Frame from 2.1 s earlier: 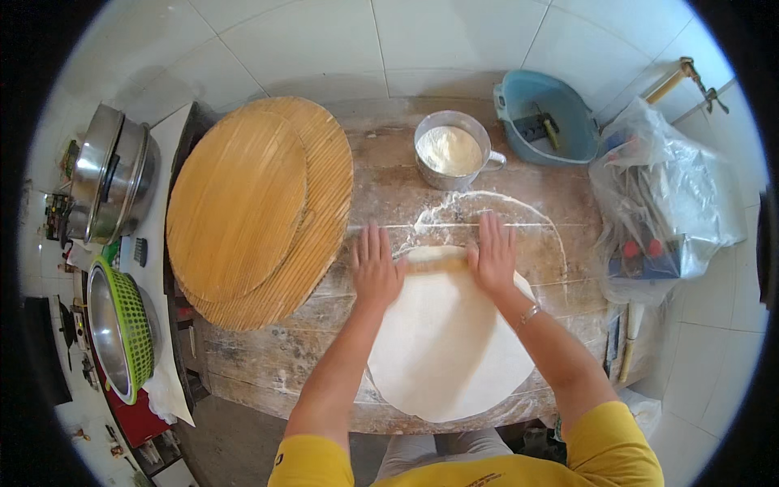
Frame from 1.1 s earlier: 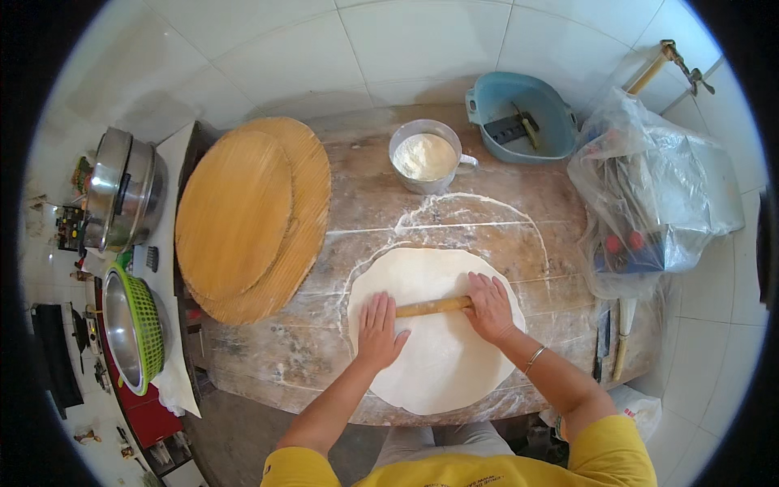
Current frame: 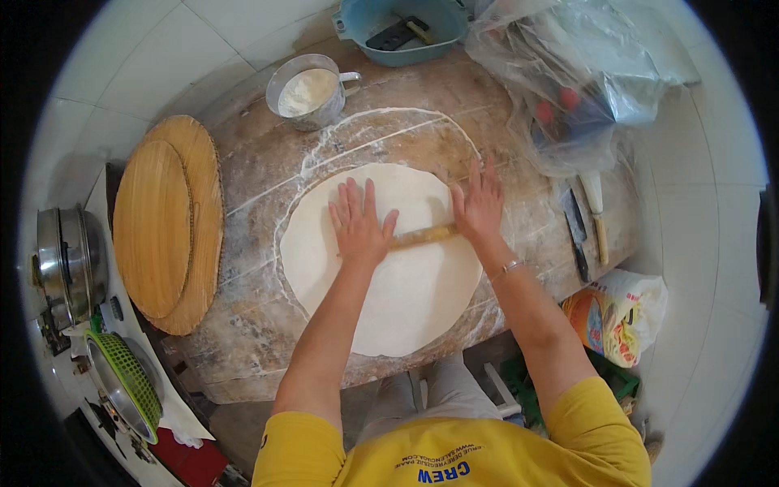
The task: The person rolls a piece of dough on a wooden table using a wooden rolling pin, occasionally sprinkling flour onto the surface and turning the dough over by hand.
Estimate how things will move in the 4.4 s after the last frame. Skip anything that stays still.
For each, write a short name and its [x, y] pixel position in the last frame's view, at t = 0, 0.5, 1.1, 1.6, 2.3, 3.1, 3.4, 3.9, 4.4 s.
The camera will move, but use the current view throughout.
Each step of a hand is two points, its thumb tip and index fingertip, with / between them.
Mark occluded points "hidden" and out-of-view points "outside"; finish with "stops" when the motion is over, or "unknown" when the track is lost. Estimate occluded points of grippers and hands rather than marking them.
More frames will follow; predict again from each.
wooden rolling pin: [420, 237] [429, 279] [439, 276] [439, 232] [427, 216] [393, 219] [369, 168] [360, 227] [370, 237]
left hand: [395, 225]/[368, 191] [421, 274]/[417, 235] [415, 291]/[409, 253] [419, 227]/[411, 189] [402, 229]/[396, 189] [381, 250]/[354, 215] [354, 180]/[324, 158] [339, 238]/[312, 211] [355, 272]/[329, 241]
right hand: [454, 201]/[474, 169] [460, 278]/[492, 252] [472, 288]/[484, 259] [468, 244]/[485, 211] [454, 224]/[465, 194] [422, 220]/[421, 177] [387, 146]/[400, 111] [382, 203]/[383, 165] [397, 234]/[401, 203]

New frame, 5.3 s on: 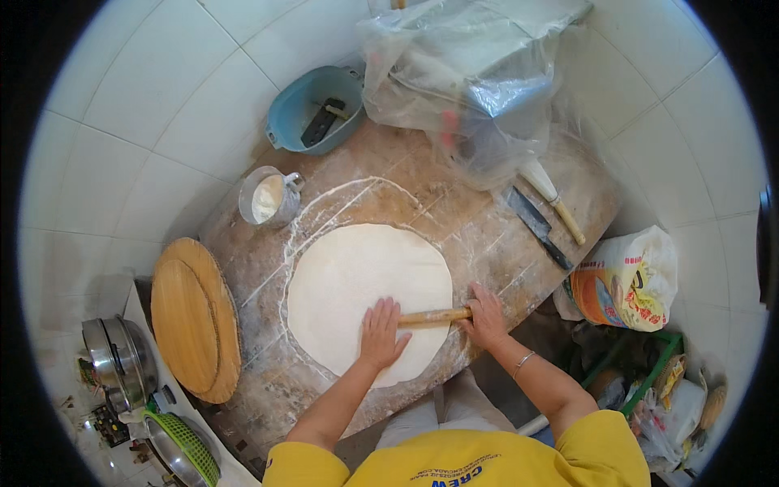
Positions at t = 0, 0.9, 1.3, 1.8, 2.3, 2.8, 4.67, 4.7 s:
wooden rolling pin: [431, 317] [385, 235] [400, 264] [420, 291] [430, 288] [413, 270] [374, 351] [366, 350]
left hand: [406, 332]/[393, 301] [364, 233]/[338, 213] [386, 275]/[362, 247] [410, 315]/[387, 281] [425, 323]/[401, 292] [389, 247]/[360, 226] [386, 360]/[358, 371] [376, 363]/[350, 376]
right hand: [459, 321]/[466, 300] [403, 210]/[409, 176] [418, 250]/[425, 211] [444, 294]/[452, 253] [458, 298]/[464, 266] [433, 228]/[448, 196] [349, 328]/[316, 316] [339, 333]/[306, 320]

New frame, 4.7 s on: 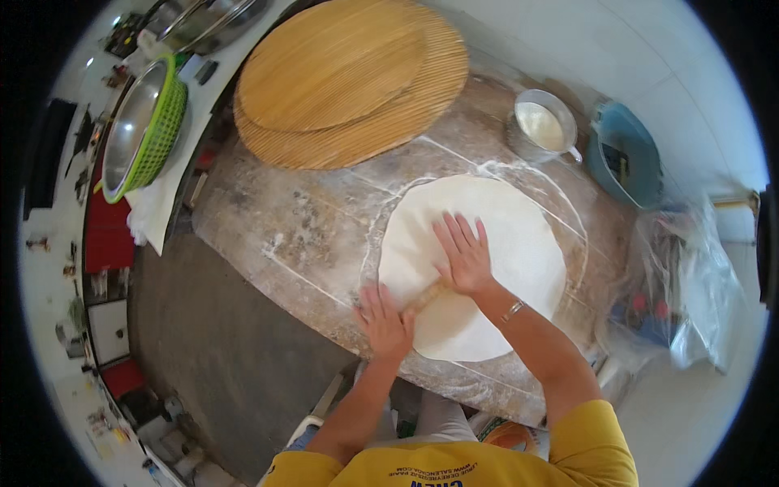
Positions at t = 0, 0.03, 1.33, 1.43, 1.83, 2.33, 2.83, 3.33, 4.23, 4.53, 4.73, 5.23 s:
wooden rolling pin: [422, 300] [418, 291] [391, 233] [385, 226] [413, 243] [408, 238] [405, 238] [447, 288] [394, 273] [414, 267] [386, 229] [450, 302]
round sheet of dough: [471, 268] [471, 267] [456, 264] [457, 263] [457, 262] [467, 257] [459, 255] [469, 261] [501, 282] [499, 283] [482, 287] [462, 289]
left hand: [411, 311]/[381, 287] [401, 303]/[371, 280] [365, 254]/[333, 233] [358, 246]/[324, 226] [403, 263]/[374, 232] [402, 262]/[391, 232] [401, 279]/[385, 255] [425, 325]/[419, 307] [423, 304]/[414, 306] [427, 304]/[416, 301] [399, 273]/[390, 271] [419, 312]/[419, 292]
right hand: [435, 262]/[437, 222] [424, 253]/[426, 211] [402, 203]/[396, 168] [391, 193]/[389, 159] [432, 223]/[440, 177] [514, 211]/[524, 197] [523, 225]/[531, 223] [542, 267]/[540, 265] [538, 346]/[534, 345] [503, 358]/[499, 356] [463, 366]/[456, 367] [477, 317]/[491, 294]

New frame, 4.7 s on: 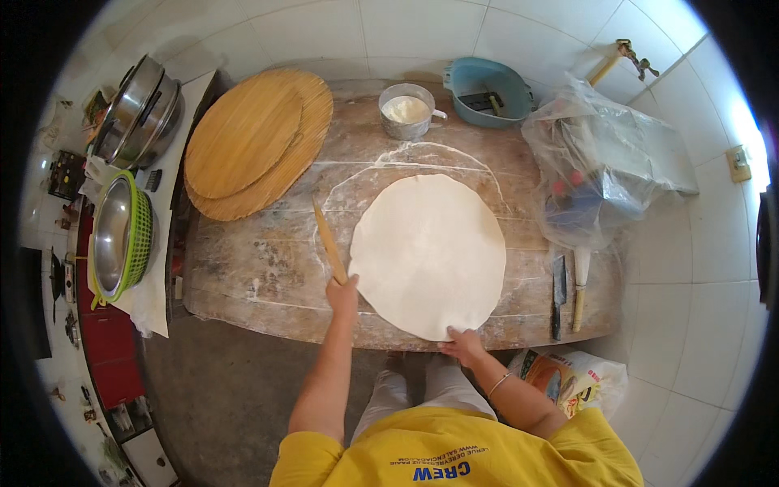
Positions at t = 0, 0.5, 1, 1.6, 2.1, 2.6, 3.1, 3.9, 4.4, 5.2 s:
wooden rolling pin: [331, 247] [402, 274] [359, 244] [335, 231] [332, 225] [366, 232] [366, 238] [371, 201] [385, 233] [356, 236]
round sheet of dough: [427, 256] [406, 260] [403, 260] [396, 258] [398, 257] [400, 258] [401, 255] stops
left hand: [357, 276]/[350, 279] [384, 296]/[376, 280] [338, 254]/[313, 240] [309, 241]/[283, 232] [302, 235]/[276, 230] [345, 250]/[322, 234] [349, 252]/[322, 240] [349, 201]/[328, 184] [367, 258]/[347, 236] [364, 259]/[327, 245]
right hand: [449, 327]/[446, 332] [428, 274]/[428, 251] [361, 207]/[358, 175] [334, 195]/[326, 169] [333, 193]/[326, 167] [391, 214]/[380, 190] [382, 222]/[372, 189] [389, 184]/[384, 159] [410, 223]/[405, 201] [364, 206]/[355, 179]

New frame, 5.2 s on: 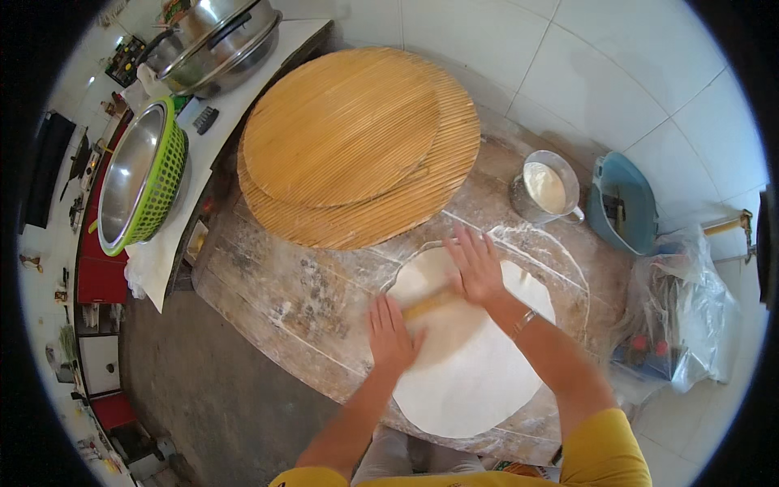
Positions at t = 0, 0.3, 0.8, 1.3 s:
wooden rolling pin: [430, 303] [427, 291] [413, 287] [458, 350]
left hand: [425, 329]/[392, 296] [400, 307]/[376, 268] [391, 298]/[360, 253] [435, 362]/[427, 321]
right hand: [454, 273]/[458, 238] [445, 272]/[464, 239] [424, 283]/[438, 248] [492, 356]/[502, 331]

